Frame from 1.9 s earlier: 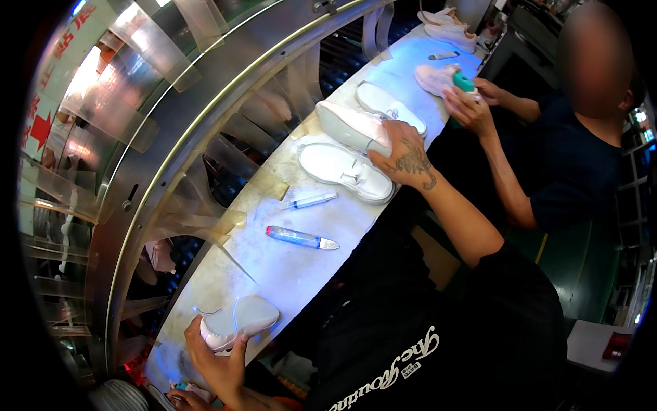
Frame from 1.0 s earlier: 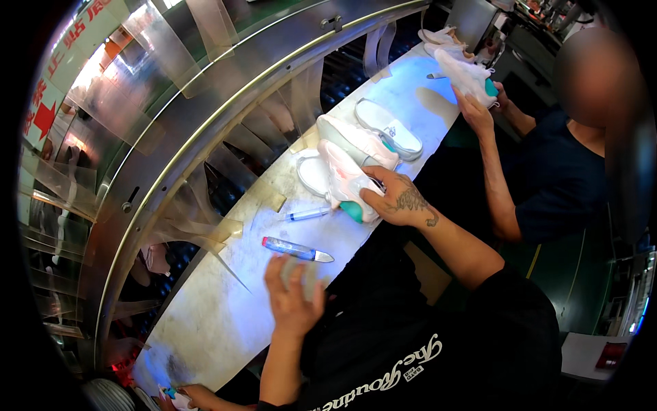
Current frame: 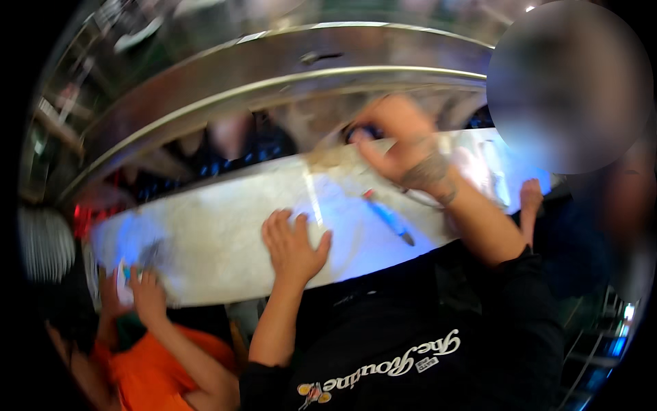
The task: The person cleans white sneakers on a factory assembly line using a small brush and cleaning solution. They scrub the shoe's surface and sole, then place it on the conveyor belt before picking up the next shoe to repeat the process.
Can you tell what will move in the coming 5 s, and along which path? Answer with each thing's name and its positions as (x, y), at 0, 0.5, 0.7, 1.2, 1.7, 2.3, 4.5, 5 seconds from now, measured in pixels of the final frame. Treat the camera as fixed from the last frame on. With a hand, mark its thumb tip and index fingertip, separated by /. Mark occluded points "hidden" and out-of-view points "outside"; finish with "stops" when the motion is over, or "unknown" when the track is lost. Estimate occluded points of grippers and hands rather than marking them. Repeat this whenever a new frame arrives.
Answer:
pink sneaker upper with dial, on a last: hidden hidden hidden hidden (279, 251) (281, 252) (293, 269) (294, 272)
white shoe sole: hidden hidden hidden hidden (218, 11) (332, 225) (348, 239) (340, 258)
left hand: (326, 233)/(304, 218) (231, 137)/(215, 123) (213, 134)/(193, 124) (210, 260)/(190, 246) (286, 243)/(251, 213) (284, 250)/(256, 213) (289, 237)/(285, 230) (308, 238)/(305, 230)
right hand: (359, 139)/(363, 127) (392, 247)/(398, 231) (382, 240)/(386, 226) (399, 185)/(404, 165) (209, 39)/(228, 11) (349, 275)/(349, 267) (346, 236)/(346, 229) (329, 250)/(330, 244)

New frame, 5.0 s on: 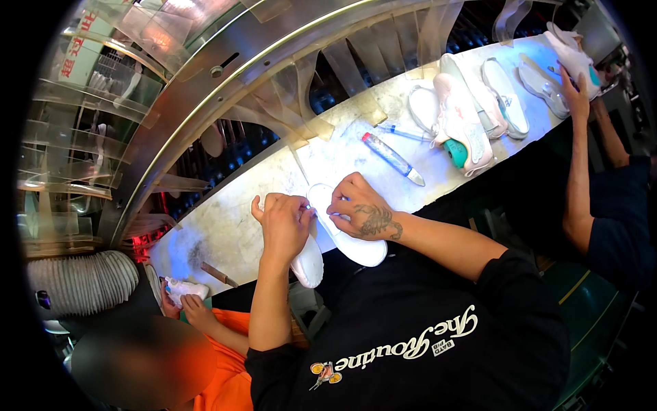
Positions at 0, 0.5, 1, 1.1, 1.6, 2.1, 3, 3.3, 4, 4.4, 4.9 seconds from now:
left hand: (311, 212)/(307, 205) (312, 212)/(313, 206) (315, 212)/(313, 210) (315, 212)/(313, 209) (316, 216)/(315, 213) (319, 215)/(318, 213) (320, 220)/(321, 216) (321, 218)/(322, 213) (313, 215)/(311, 203) (297, 206)/(288, 197) (296, 209)/(295, 206)

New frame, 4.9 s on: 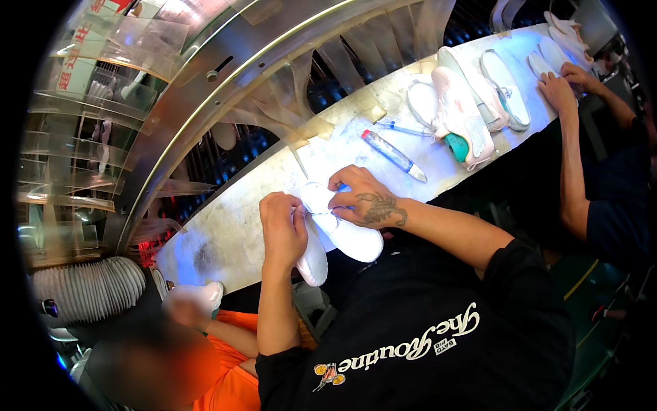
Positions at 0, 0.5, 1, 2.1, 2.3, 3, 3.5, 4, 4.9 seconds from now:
pink sneaker upper with dial, on a last: (306, 245) (307, 250) (307, 249) (307, 249) (307, 249) (307, 249) (307, 247) (298, 240) (338, 242)
white shoe sole: (342, 223) (334, 226) (335, 227) (337, 229) (337, 229) (338, 230) (339, 229) (336, 228) (360, 286)
left hand: (298, 210)/(297, 206) (303, 218)/(303, 213) (304, 214)/(305, 209) (308, 220)/(310, 215) (309, 219)/(311, 215) (310, 219)/(312, 215) (313, 219)/(314, 217) (326, 269)/(301, 271) (363, 299)/(346, 288)
right hand: (336, 216)/(334, 210) (321, 215)/(320, 209) (321, 216)/(320, 210) (325, 217)/(324, 211) (325, 217)/(324, 211) (326, 218)/(324, 212) (326, 218)/(325, 212) (376, 269)/(363, 251) (361, 275)/(369, 271)

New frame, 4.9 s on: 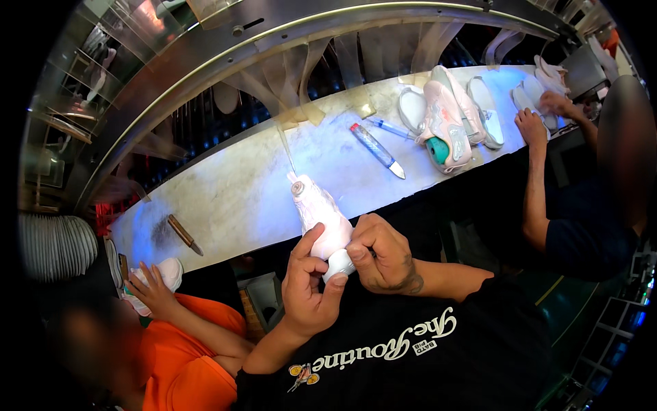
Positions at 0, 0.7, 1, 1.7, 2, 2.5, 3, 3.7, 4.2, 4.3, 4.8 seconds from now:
pink sneaker upper with dial, on a last: (321, 218) (320, 223) (320, 222) (325, 223) (322, 224) (335, 215) (335, 217) (348, 209) (353, 213) (355, 215) (373, 212)
white shoe sole: (340, 263) (341, 267) (340, 265) (336, 264) (336, 263) (348, 250) (350, 248) (361, 237) (361, 241) (362, 244) (372, 238)
left hand: (341, 278)/(324, 267) (335, 278)/(320, 274) (332, 274)/(316, 268) (350, 269)/(320, 257) (349, 270)/(320, 265) (363, 261)/(327, 252) (363, 256)/(329, 249) (365, 245)/(341, 240) (361, 239)/(343, 207) (368, 239)/(352, 195) (379, 238)/(365, 200)
right hand: (344, 250)/(352, 247) (339, 272)/(347, 260) (338, 269)/(345, 257) (351, 258)/(332, 234) (346, 271)/(329, 240) (360, 255)/(350, 219) (367, 258)/(355, 222) (369, 237)/(369, 210) (372, 246)/(369, 216) (376, 247)/(371, 209) (385, 245)/(389, 195)

